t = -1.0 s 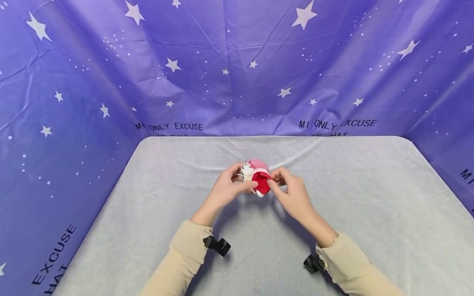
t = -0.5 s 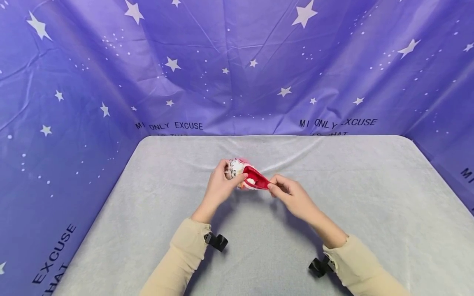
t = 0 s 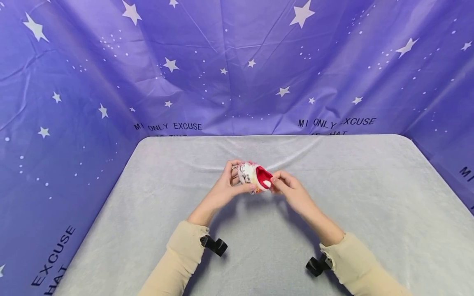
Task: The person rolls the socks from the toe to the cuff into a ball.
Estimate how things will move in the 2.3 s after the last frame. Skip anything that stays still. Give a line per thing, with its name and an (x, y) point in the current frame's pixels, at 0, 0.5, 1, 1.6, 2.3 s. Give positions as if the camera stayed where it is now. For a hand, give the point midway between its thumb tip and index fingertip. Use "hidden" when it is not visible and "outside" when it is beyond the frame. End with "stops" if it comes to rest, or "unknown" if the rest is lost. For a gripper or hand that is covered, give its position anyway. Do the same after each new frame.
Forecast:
left hand: (254, 176) (256, 175) (254, 174) (260, 181) (260, 168)
right hand: (275, 183) (267, 186) (270, 184) (271, 175) (267, 166)

